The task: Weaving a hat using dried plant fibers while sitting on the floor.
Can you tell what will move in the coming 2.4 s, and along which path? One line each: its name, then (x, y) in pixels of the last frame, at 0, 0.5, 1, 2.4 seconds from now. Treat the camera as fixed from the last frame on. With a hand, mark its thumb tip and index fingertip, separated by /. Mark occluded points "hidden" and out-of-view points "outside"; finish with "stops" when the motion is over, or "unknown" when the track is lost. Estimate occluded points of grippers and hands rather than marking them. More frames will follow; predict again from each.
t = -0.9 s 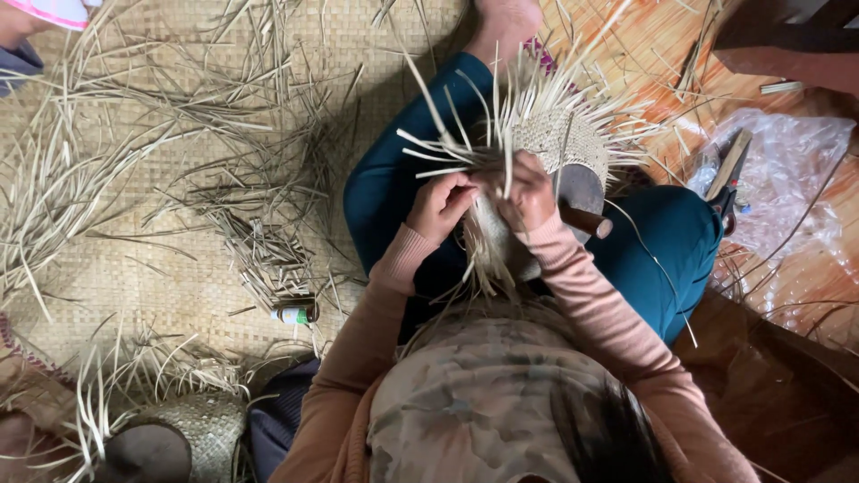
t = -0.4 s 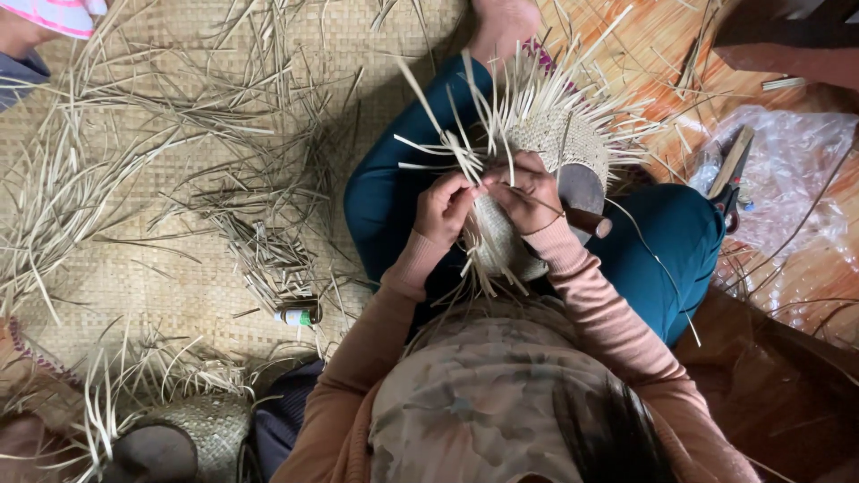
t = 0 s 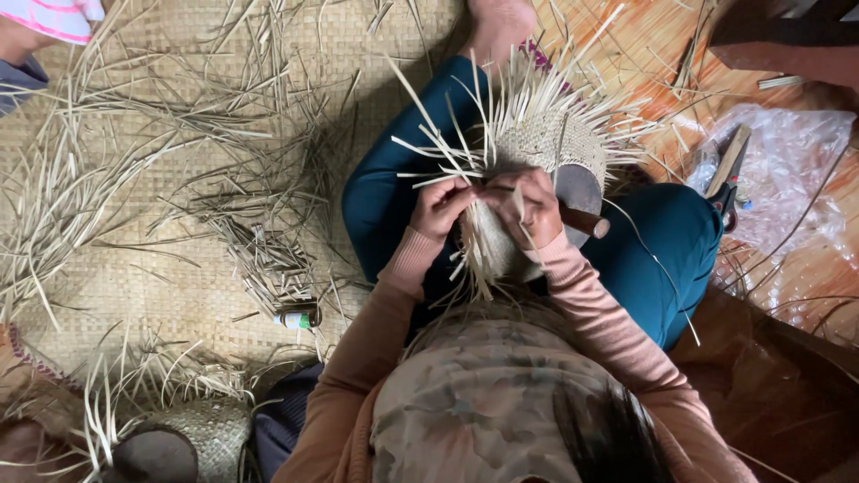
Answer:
left hand: (477, 192)/(475, 197) (479, 189)/(476, 187) (480, 184)/(475, 196) (477, 167)/(474, 176)
right hand: (486, 202)/(479, 194) (478, 189)/(480, 182) (492, 222)/(488, 212) (477, 252)/(481, 257)

